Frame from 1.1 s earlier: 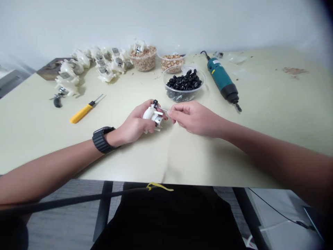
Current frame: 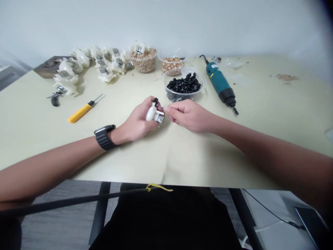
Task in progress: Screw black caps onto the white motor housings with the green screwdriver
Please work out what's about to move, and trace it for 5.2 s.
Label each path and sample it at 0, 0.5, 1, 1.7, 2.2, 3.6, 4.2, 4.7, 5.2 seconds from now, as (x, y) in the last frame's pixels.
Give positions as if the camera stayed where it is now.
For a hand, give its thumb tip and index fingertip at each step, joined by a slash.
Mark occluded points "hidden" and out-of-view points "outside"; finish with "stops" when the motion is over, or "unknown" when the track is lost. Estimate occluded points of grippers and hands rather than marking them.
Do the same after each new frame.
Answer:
green screwdriver: (172, 112) (160, 105) (163, 109) (166, 100) (164, 104) (163, 110) (165, 103) stops
white motor housing with black cap: (155, 114) (146, 108) (149, 112) (141, 104) (141, 106) (148, 114) (146, 108) (141, 107) (141, 107)
left hand: (158, 127)/(158, 111) (150, 121)/(148, 105) (150, 123)/(151, 110) (141, 115)/(145, 101) (138, 113)/(146, 102) (149, 127)/(152, 112) (146, 118)/(151, 105) (139, 112)/(146, 103) (137, 114)/(145, 103)
right hand: (163, 108)/(176, 120) (150, 104)/(160, 114) (150, 103)/(167, 116) (161, 105)/(160, 106) (160, 107)/(159, 105) (158, 108)/(169, 119) (159, 106)/(163, 114) (161, 106)/(160, 107) (163, 105)/(163, 104)

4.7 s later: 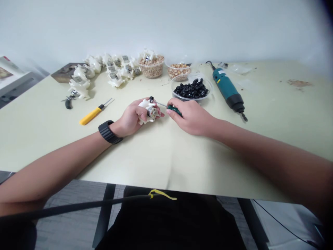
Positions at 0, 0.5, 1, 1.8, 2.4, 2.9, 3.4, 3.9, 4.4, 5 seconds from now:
white motor housing with black cap: (149, 112) (149, 111) (149, 112) (150, 113) (154, 116) (155, 116) (152, 114) (152, 115) (154, 117) (155, 116)
left hand: (147, 117)/(154, 107) (145, 118)/(153, 107) (146, 116)/(153, 108) (145, 119)/(156, 109) (154, 127)/(159, 116) (155, 128)/(159, 115) (151, 125)/(160, 111) (151, 124)/(160, 111) (154, 128)/(159, 115) (158, 128)/(159, 114)
right hand: (168, 111)/(167, 111) (170, 110)/(170, 109) (173, 109)/(169, 106) (178, 106)/(170, 107) (175, 114)/(173, 115) (163, 111)/(175, 122) (169, 111)/(171, 118) (169, 111)/(170, 114) (171, 115)/(171, 116) (164, 111)/(176, 121)

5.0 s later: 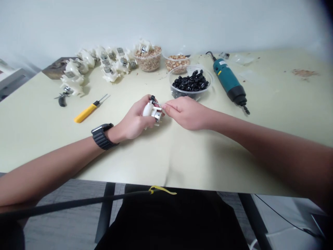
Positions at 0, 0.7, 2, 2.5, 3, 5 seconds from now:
green screwdriver: (168, 108) (172, 108) (168, 106) (169, 97) (178, 88) hidden
white motor housing with black cap: (152, 112) (156, 113) (150, 111) (153, 104) (165, 106) hidden
left hand: (155, 124)/(156, 110) (158, 125)/(158, 107) (154, 124)/(154, 106) (163, 107)/(152, 98) (157, 103)/(153, 107) unknown
right hand: (161, 106)/(174, 116) (164, 109)/(171, 114) (166, 107)/(169, 113) (155, 102)/(157, 102) (171, 95)/(168, 95) unknown

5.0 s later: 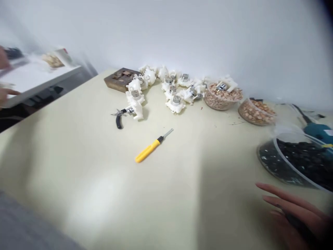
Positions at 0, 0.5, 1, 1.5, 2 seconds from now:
green screwdriver: hidden (278, 206) (246, 180) (256, 191) (285, 209)
white motor housing: (176, 104) (176, 104) (176, 104) (188, 97) (231, 144)

